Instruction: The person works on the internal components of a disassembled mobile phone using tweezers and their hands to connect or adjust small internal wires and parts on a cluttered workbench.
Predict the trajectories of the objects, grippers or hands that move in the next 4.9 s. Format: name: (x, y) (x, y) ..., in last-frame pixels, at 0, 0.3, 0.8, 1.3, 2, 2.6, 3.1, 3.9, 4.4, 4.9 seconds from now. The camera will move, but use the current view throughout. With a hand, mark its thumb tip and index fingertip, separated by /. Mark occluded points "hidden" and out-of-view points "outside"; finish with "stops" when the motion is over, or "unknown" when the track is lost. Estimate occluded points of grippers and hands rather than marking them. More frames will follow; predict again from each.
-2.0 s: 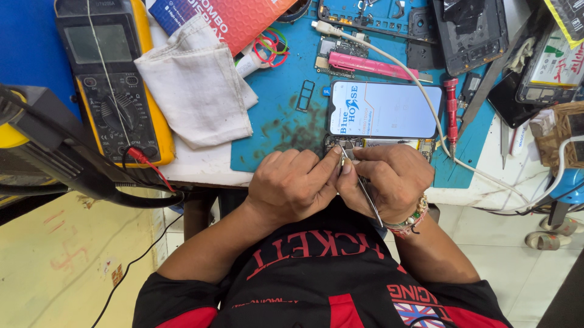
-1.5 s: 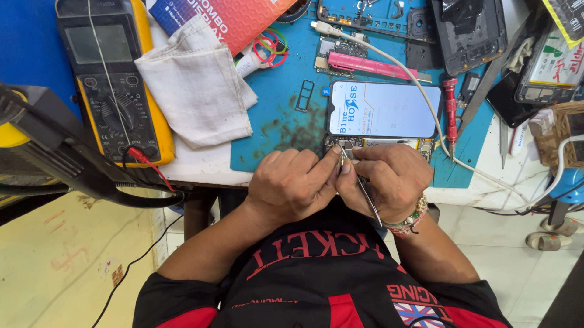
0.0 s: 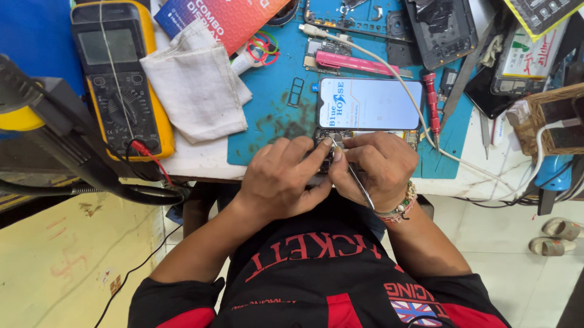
metal tweezers: (354, 175) (356, 176) (353, 176) (334, 172) stops
lit phone display panel: (370, 104) (370, 104) (370, 104) (359, 102) stops
opened phone body with circuit board: (365, 150) (366, 152) (366, 152) (349, 151) stops
left hand: (328, 177)/(329, 140) (331, 183)/(323, 144) (327, 176)/(308, 163) (306, 174)/(288, 159) (310, 169)/(302, 140) (296, 107)/(308, 66) (302, 105)/(308, 67) (294, 112)/(304, 69) (292, 117)/(296, 78) (285, 154)/(292, 137)
right hand: (338, 149)/(351, 157) (339, 149)/(352, 158) (337, 150)/(350, 160) (320, 149)/(331, 154) stops

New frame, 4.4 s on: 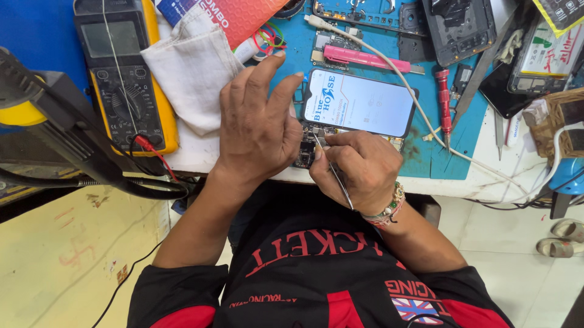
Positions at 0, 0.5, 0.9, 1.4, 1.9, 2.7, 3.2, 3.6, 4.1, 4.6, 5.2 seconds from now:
left hand: (290, 114)/(295, 74) (283, 152)/(290, 135) (292, 154)/(299, 130) (298, 153)/(302, 128) (299, 156)/(305, 132) (299, 164)/(311, 138) (309, 161)/(310, 144) (311, 160)/(313, 137) (310, 170)/(303, 156) (309, 172)/(307, 152) (311, 167)/(307, 153)

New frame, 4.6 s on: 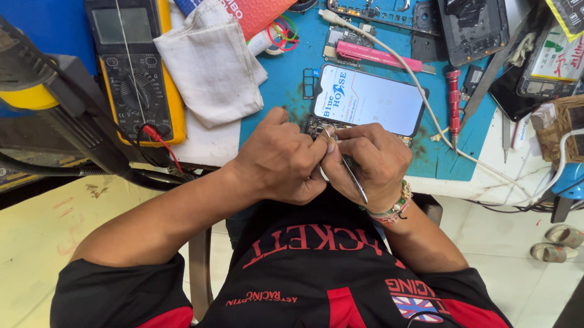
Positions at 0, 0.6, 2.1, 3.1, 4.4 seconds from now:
left hand: (317, 167)/(316, 147) (319, 162)/(316, 148) (326, 163)/(321, 139) stops

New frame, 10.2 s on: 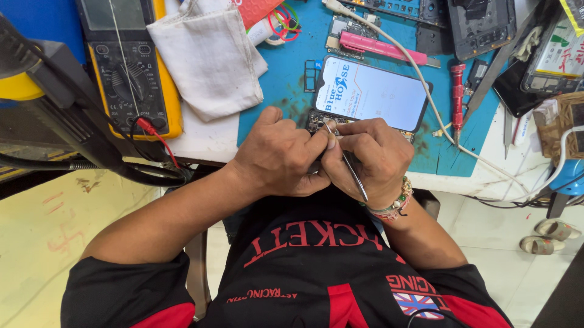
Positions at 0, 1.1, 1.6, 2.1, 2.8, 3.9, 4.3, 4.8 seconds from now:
left hand: (330, 161)/(318, 141) (330, 162)/(317, 142) (330, 161)/(316, 144) (329, 163)/(316, 142) (331, 170)/(326, 122) (331, 169)/(326, 123) (335, 167)/(325, 123) (331, 169)/(324, 127)
right hand: (331, 139)/(344, 145) (332, 139)/(345, 145) (332, 139)/(344, 145) (332, 140)/(341, 143) (331, 149)/(338, 138) (334, 147)/(334, 131) stops

